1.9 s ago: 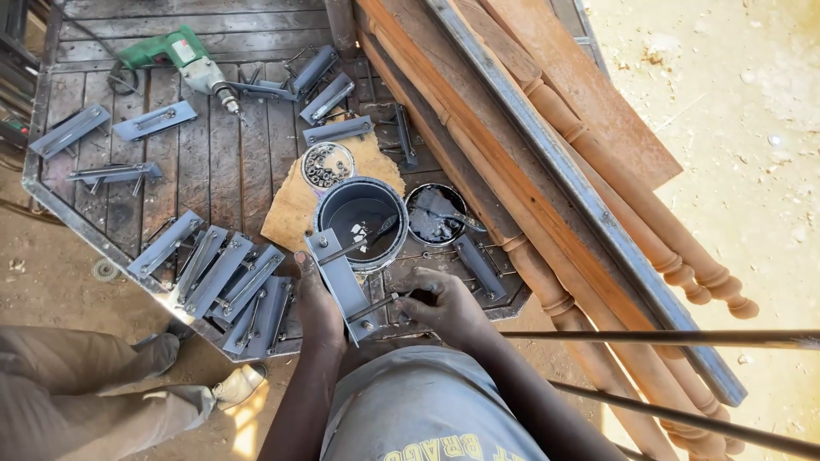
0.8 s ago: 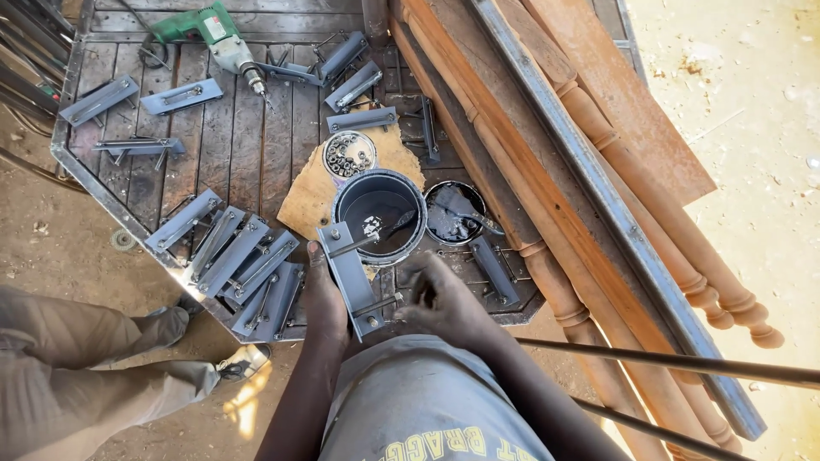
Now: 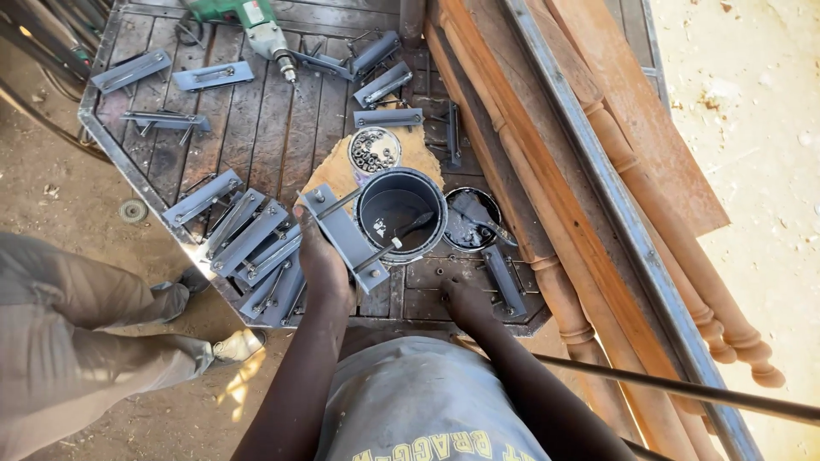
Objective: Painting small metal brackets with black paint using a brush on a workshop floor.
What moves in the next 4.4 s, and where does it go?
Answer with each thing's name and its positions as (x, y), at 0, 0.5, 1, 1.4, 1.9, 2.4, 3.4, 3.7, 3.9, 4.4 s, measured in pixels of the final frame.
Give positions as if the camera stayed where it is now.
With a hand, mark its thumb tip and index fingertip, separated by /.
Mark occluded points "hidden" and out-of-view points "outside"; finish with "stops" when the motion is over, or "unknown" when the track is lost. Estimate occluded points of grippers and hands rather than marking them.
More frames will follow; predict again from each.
grey metal bracket with bolts: (343, 238) (368, 261) (383, 271) (383, 272) (384, 279) (386, 281) (396, 279) (393, 275) (394, 272) (385, 264)
small steel nut: (411, 272) (415, 279) (426, 298) (426, 298) (425, 309) (425, 316) (429, 316) (428, 311) (429, 308) (423, 296)
left hand: (303, 194)/(333, 204) (336, 205)/(346, 219) (362, 216)/(374, 231) (356, 220)/(367, 232) (360, 224)/(367, 235) (367, 229)/(371, 241) (390, 227)/(390, 252) (380, 222)/(384, 247) (383, 218)/(387, 240) (369, 211)/(371, 234)
right hand: (445, 298)/(442, 293) (435, 248)/(433, 241) (428, 235)/(435, 232) (421, 243)/(421, 229) (422, 241)/(417, 250) (419, 247)/(423, 268) (441, 242)/(443, 263) (423, 256)/(428, 254) (454, 230)/(447, 261) (442, 273)/(442, 267)

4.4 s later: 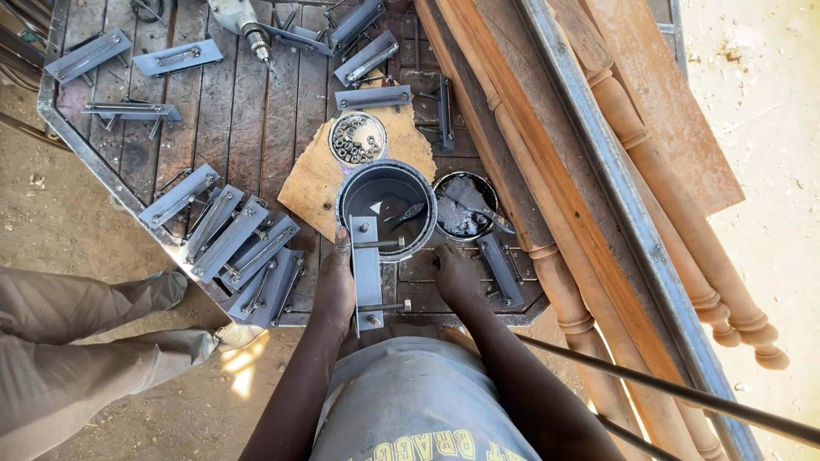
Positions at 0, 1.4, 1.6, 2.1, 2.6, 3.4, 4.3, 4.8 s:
grey metal bracket with bolts: (366, 271) (387, 269) (387, 270) (392, 270) (397, 276) (393, 274) (362, 272) (341, 264)
small steel nut: (407, 305) (425, 315) (424, 317) (426, 319) (430, 327) (423, 322) (411, 289) hidden
small steel nut: (401, 241) hidden hidden hidden hidden hidden (385, 232) (355, 218)
left hand: (344, 219)/(352, 237) (382, 240)/(390, 266) (385, 238)/(389, 269) (385, 239)/(391, 270) (386, 246)/(392, 273) (385, 237)/(390, 268) (338, 223)/(348, 233) (301, 230)/(328, 226)
right hand: (433, 267)/(434, 259) (407, 233)/(421, 241) (398, 244)/(419, 230) (408, 252)/(416, 237) (434, 235)/(453, 249) (463, 214)/(470, 240) (438, 250)/(439, 245) (406, 277)/(414, 270)

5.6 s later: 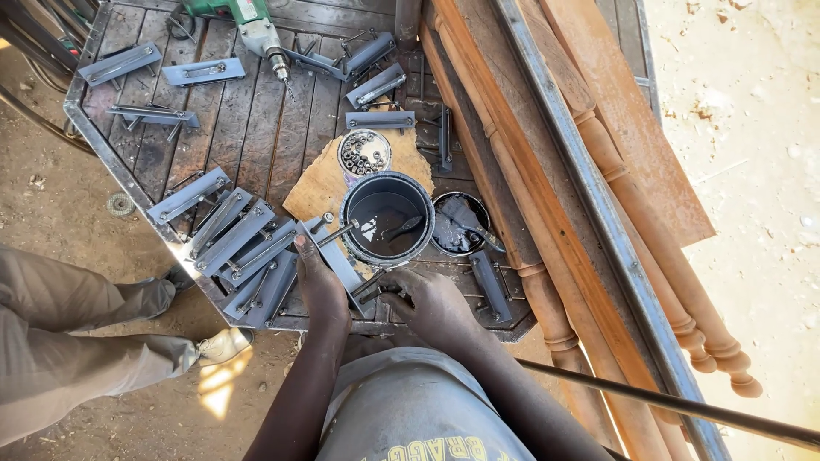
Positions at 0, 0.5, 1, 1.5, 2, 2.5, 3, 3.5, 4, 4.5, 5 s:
grey metal bracket with bolts: (336, 265) (345, 247) (345, 230) (349, 233) (367, 220) (374, 216) (378, 219) (357, 216) (285, 229) (350, 245) (379, 252)
left hand: (302, 219)/(312, 228) (320, 189)/(323, 205) (321, 186)/(331, 201) (330, 186)/(336, 200) (353, 166)/(360, 172) (365, 162)/(372, 169) (363, 170)/(373, 179) (338, 164)/(358, 182) (244, 201)/(285, 204) (320, 205)/(344, 216) (377, 189)/(383, 212)
right hand: (388, 296)/(386, 285) (391, 292)/(390, 286) (371, 284)/(372, 277) (371, 272)/(384, 296) (376, 271)/(411, 261) (387, 280)/(398, 271) (398, 275)/(417, 273) (381, 278)/(390, 279) (360, 285)/(361, 273) (386, 282)/(411, 308) (405, 248)/(411, 230)

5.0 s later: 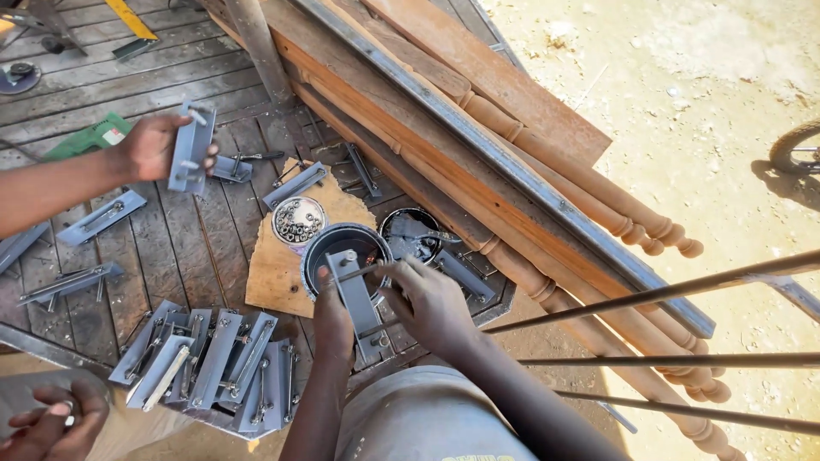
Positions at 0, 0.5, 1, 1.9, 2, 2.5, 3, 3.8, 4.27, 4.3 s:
grey metal bracket with bolts: (357, 303) (337, 310) (197, 273) (195, 283) stops
left hand: (329, 255)/(342, 266) (289, 262)/(302, 272) (210, 262)/(183, 271) (228, 215)/(215, 216) (235, 200)/(224, 203) (249, 164)/(247, 169) (286, 231)/(279, 229) (368, 213)/(362, 211) (445, 278)/(441, 285) (446, 282)/(444, 291)
right hand: (378, 290)/(375, 273) (332, 260)/(348, 258) (326, 236)/(331, 235) (287, 229)/(272, 221) (289, 223)/(273, 218) (296, 212)/(287, 209) (302, 218)/(289, 217) (380, 181)/(370, 199) (469, 265)/(476, 259) (472, 267)/(481, 260)

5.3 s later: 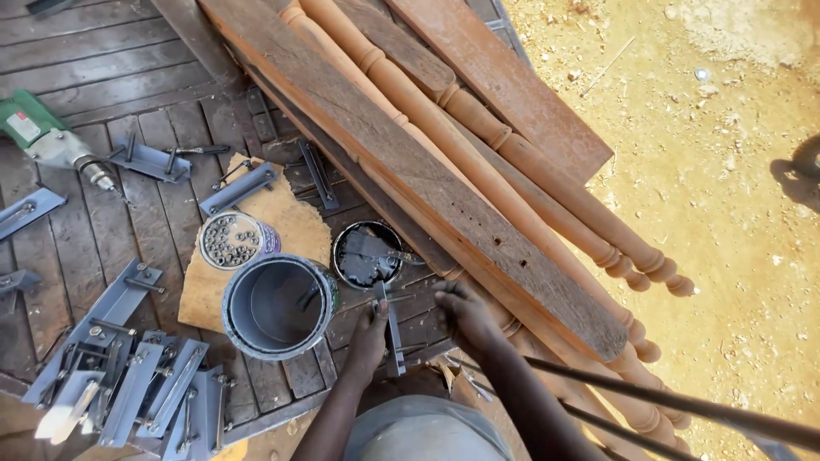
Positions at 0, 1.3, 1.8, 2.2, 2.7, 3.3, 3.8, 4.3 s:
grey metal bracket with bolts: (391, 328) (270, 318) (262, 315) (268, 314) (273, 308) (272, 305) (257, 304) (257, 302)
left hand: (383, 301)/(387, 320) (169, 356)/(214, 338) (157, 354)/(209, 352) (163, 348)/(211, 345) (179, 342)/(224, 326) (172, 342)/(220, 333) (141, 354)/(193, 346) (147, 354)/(199, 344)
right hand: (439, 298)/(436, 291) (285, 407)/(297, 398) (268, 410)/(281, 392) (266, 408)/(279, 390) (280, 407)/(285, 390) (282, 398)/(281, 383) (279, 392)/(281, 371) (275, 396)/(270, 382)

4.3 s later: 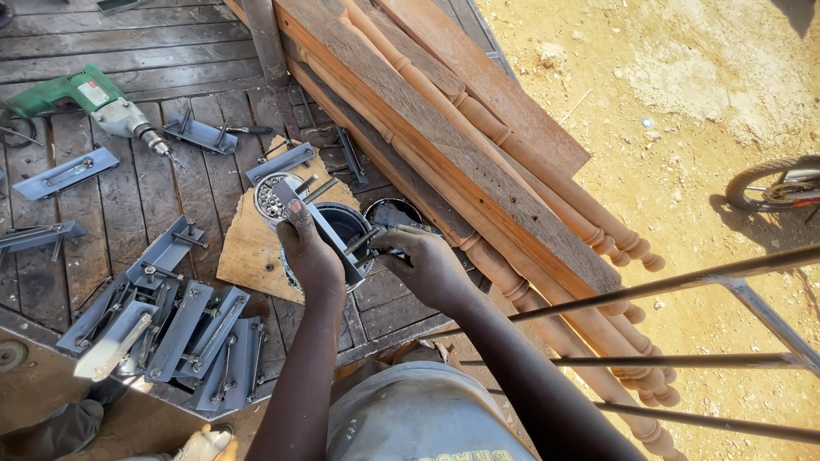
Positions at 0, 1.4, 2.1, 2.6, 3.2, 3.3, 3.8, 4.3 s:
left hand: (295, 198)/(315, 214) (309, 200)/(323, 218) (302, 197)/(317, 216) (303, 196)/(318, 214) (306, 193)/(320, 210) (303, 193)/(317, 210) (302, 182)/(321, 199) (302, 183)/(322, 200)
right hand: (377, 255)/(373, 245) (379, 250)/(391, 256) (388, 253)/(381, 241) (387, 254)/(384, 245) (380, 249)/(381, 245) (379, 248)/(383, 244) (375, 252)/(386, 238) (377, 243)/(381, 237)

